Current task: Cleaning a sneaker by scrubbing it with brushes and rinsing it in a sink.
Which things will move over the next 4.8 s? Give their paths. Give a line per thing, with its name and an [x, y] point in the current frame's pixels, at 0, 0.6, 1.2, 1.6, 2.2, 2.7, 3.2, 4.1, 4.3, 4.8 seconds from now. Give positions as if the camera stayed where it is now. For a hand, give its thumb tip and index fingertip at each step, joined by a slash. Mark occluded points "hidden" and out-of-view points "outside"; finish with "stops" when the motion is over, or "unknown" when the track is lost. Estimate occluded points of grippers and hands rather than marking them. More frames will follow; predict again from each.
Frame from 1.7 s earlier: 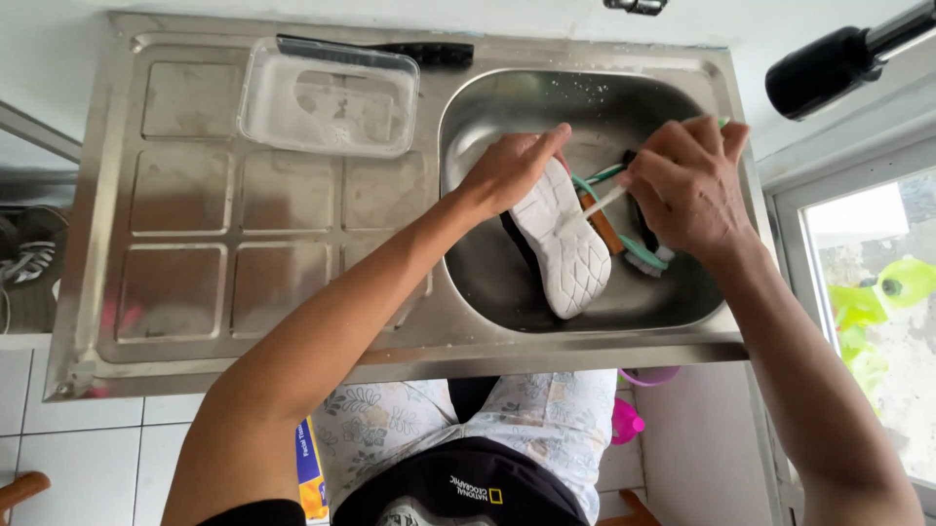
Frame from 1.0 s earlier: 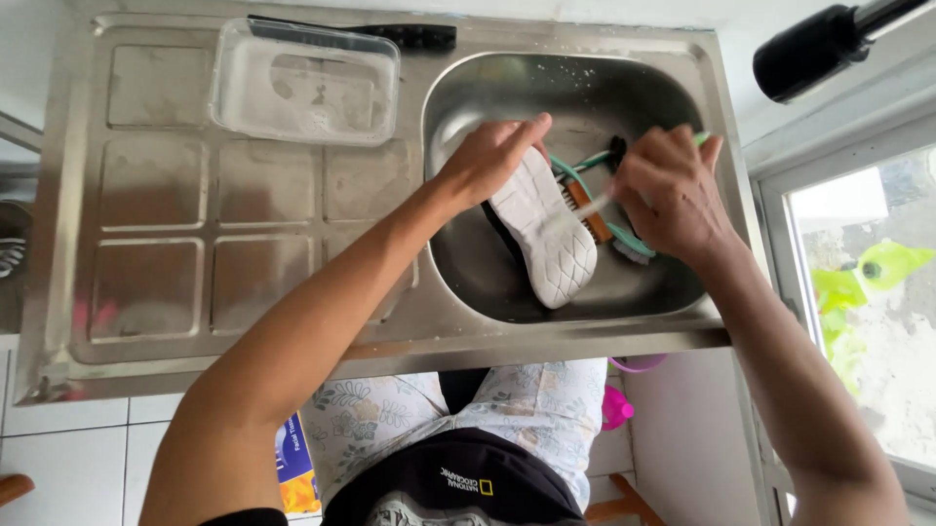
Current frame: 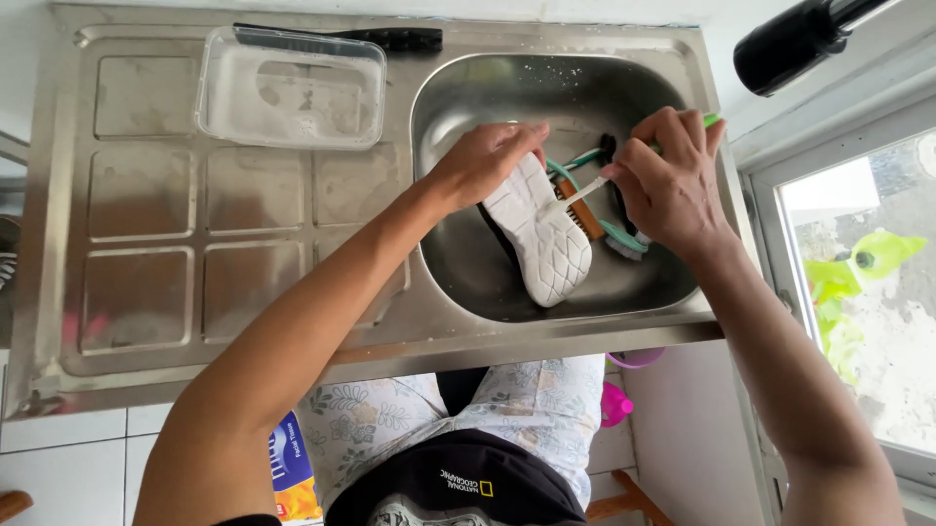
green and white toothbrush: [614, 175] [612, 191] [613, 225] [612, 220] [597, 237] [610, 216] [605, 226] [620, 214] [630, 232] [636, 214]
right hand: [603, 165]/[630, 170] [601, 184]/[626, 184] [607, 221]/[622, 218] [599, 217]/[616, 208] [593, 237]/[603, 240] [603, 215]/[618, 226] [602, 225]/[610, 237] [612, 214]/[627, 225] [628, 231]/[638, 238] [635, 211]/[645, 221]

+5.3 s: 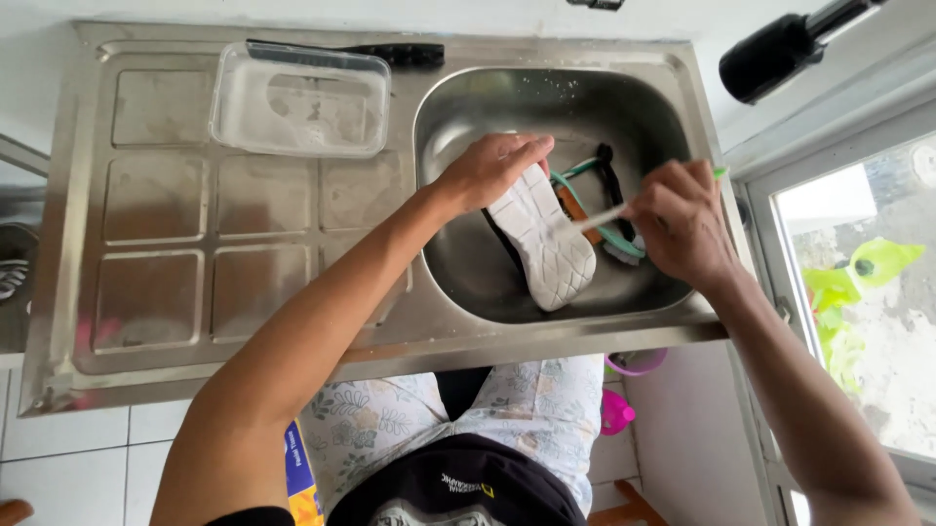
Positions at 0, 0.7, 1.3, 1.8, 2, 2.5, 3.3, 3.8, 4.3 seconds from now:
black sneaker with white sole: [538, 232] [536, 193] [556, 225] [526, 220] [512, 215] [494, 212] [491, 210] [493, 213] [498, 214]
green and white toothbrush: [629, 209] [651, 181] [602, 130] [587, 122] [580, 136] [580, 178] [539, 163] [540, 179] [555, 166]
left hand: [553, 147]/[538, 181] [548, 147]/[530, 137] [542, 194]/[529, 191] [525, 133]/[547, 113] [520, 133]/[536, 121] [507, 114]/[531, 134] [497, 118]/[533, 129] [500, 123]/[531, 125] [511, 123]/[536, 135]
right hand: [623, 207]/[637, 216] [649, 185]/[643, 213] [597, 124]/[592, 158] [594, 129]/[559, 135] [581, 136]/[557, 122] [564, 170]/[594, 165] [550, 153]/[562, 152] [537, 179]/[552, 188] [563, 145]/[572, 161]

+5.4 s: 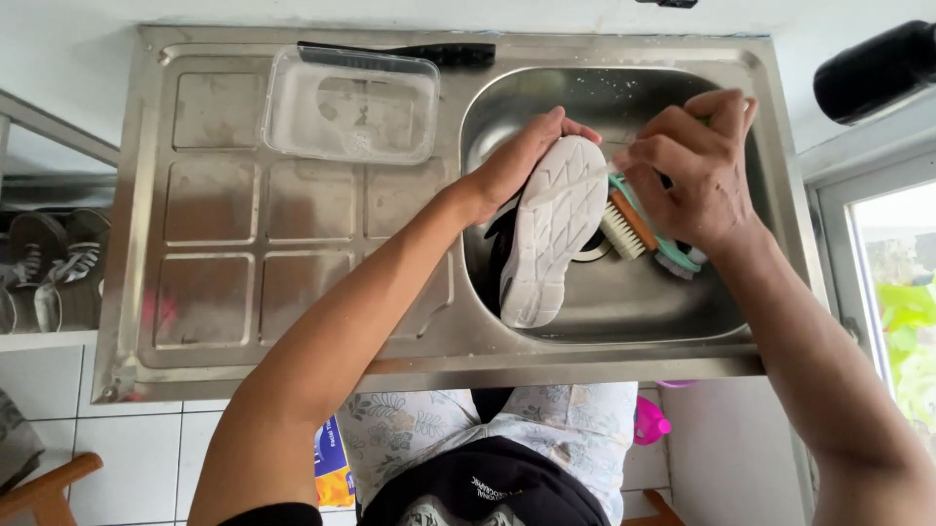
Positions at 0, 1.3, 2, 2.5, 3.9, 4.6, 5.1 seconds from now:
black sneaker with white sole: [550, 229] [551, 228] [559, 229] [586, 253] [592, 204] stops
green and white toothbrush: [614, 169] [600, 204] [626, 163] [648, 132] [678, 143] [701, 127] [660, 154]
left hand: [562, 109]/[600, 147] [570, 122]/[601, 149] [583, 136]/[590, 150] [593, 209]/[587, 193] [564, 249]/[579, 159] stops
right hand: [629, 144]/[634, 167] [600, 193]/[603, 200] [622, 147]/[648, 148] [625, 150]/[634, 172] [678, 131]/[689, 158] [711, 114]/[708, 137] [683, 133]/[679, 160]

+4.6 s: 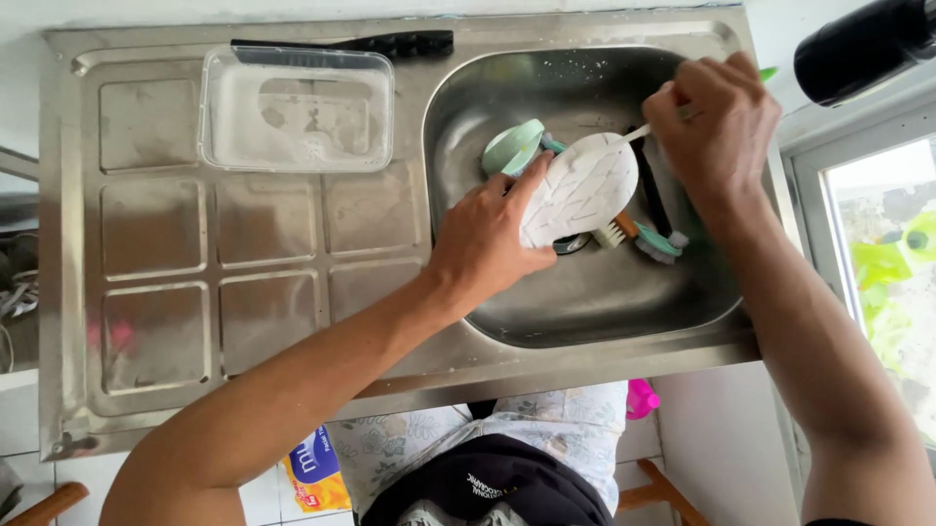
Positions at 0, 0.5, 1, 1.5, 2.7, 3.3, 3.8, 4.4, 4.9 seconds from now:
black sneaker with white sole: [567, 196] [566, 195] [563, 201] [576, 208] [575, 210] [586, 165] [571, 142] [596, 182] [639, 194]
green and white toothbrush: [676, 117] [635, 147] [659, 135] [662, 130] [639, 144] [714, 103] [574, 272] [598, 267] [598, 267]
left hand: [543, 249]/[545, 153] [546, 248]/[545, 152] [546, 252]/[543, 156] [555, 264]/[558, 165] [554, 265]/[557, 168] [557, 231]/[543, 133] [573, 221]/[518, 141] [594, 253]/[550, 181] [633, 251]/[597, 181]
right hand: [684, 98]/[683, 122] [657, 118]/[655, 148] [674, 105]/[676, 137] [681, 85]/[694, 121] [655, 118]/[658, 151] [732, 56]/[761, 114] [588, 255]/[576, 250] outside outside

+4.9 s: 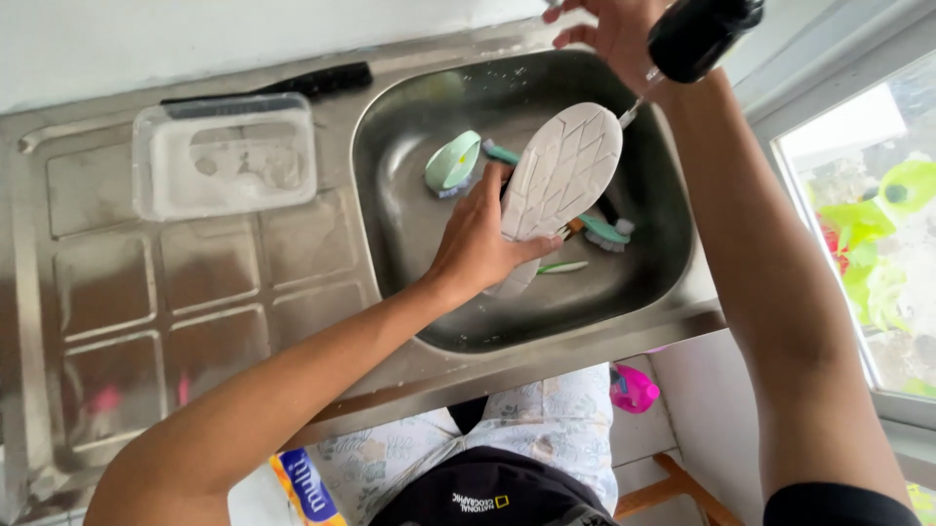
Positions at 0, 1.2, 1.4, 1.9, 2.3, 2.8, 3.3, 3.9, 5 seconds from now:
black sneaker with white sole: [554, 190] [607, 175] [598, 176] [556, 170] [552, 166] [550, 165] [546, 171] [535, 187] [567, 155]
left hand: [559, 245]/[514, 183] [563, 180]/[566, 159] [546, 166]/[560, 150] [512, 131]/[540, 136] [501, 123]/[530, 133] [496, 115]/[530, 122] [488, 114]/[534, 131] [523, 138]/[533, 143] [561, 168]/[531, 112]
right hand: [577, 1]/outside [658, 76]/[612, 80] [631, 79]/[597, 77] [607, 85]/[605, 111] [603, 116]/[595, 99] [600, 104]/[595, 84] [609, 113]/[601, 92] [552, 158]/[547, 101] [618, 90]/[588, 92]

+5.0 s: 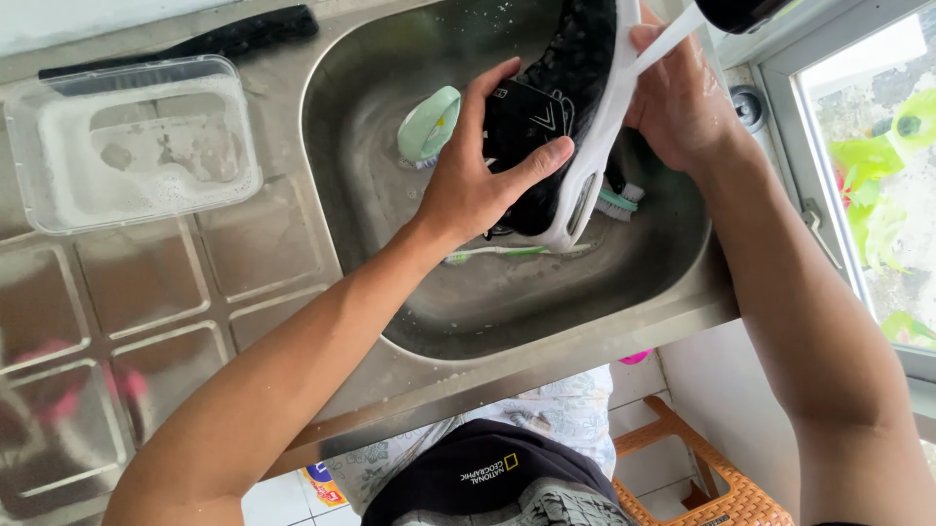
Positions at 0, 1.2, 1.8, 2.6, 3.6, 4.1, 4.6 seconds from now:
black sneaker with white sole: [567, 124] [504, 98] [546, 120] [563, 52] [513, 57] [512, 55] [511, 49]
left hand: [562, 147]/[521, 68] [494, 119]/[544, 134] [538, 119]/[503, 71] [434, 70]/[454, 51] [372, 52]/[390, 56] [360, 54]/[398, 63] [381, 90]/[390, 33]
right hand: [635, 34]/[594, 35] [613, 22]/[591, 20] [630, 34]/[584, 66] outside [633, 2]/[595, 40] outside/[583, 47] [626, 39]/outside

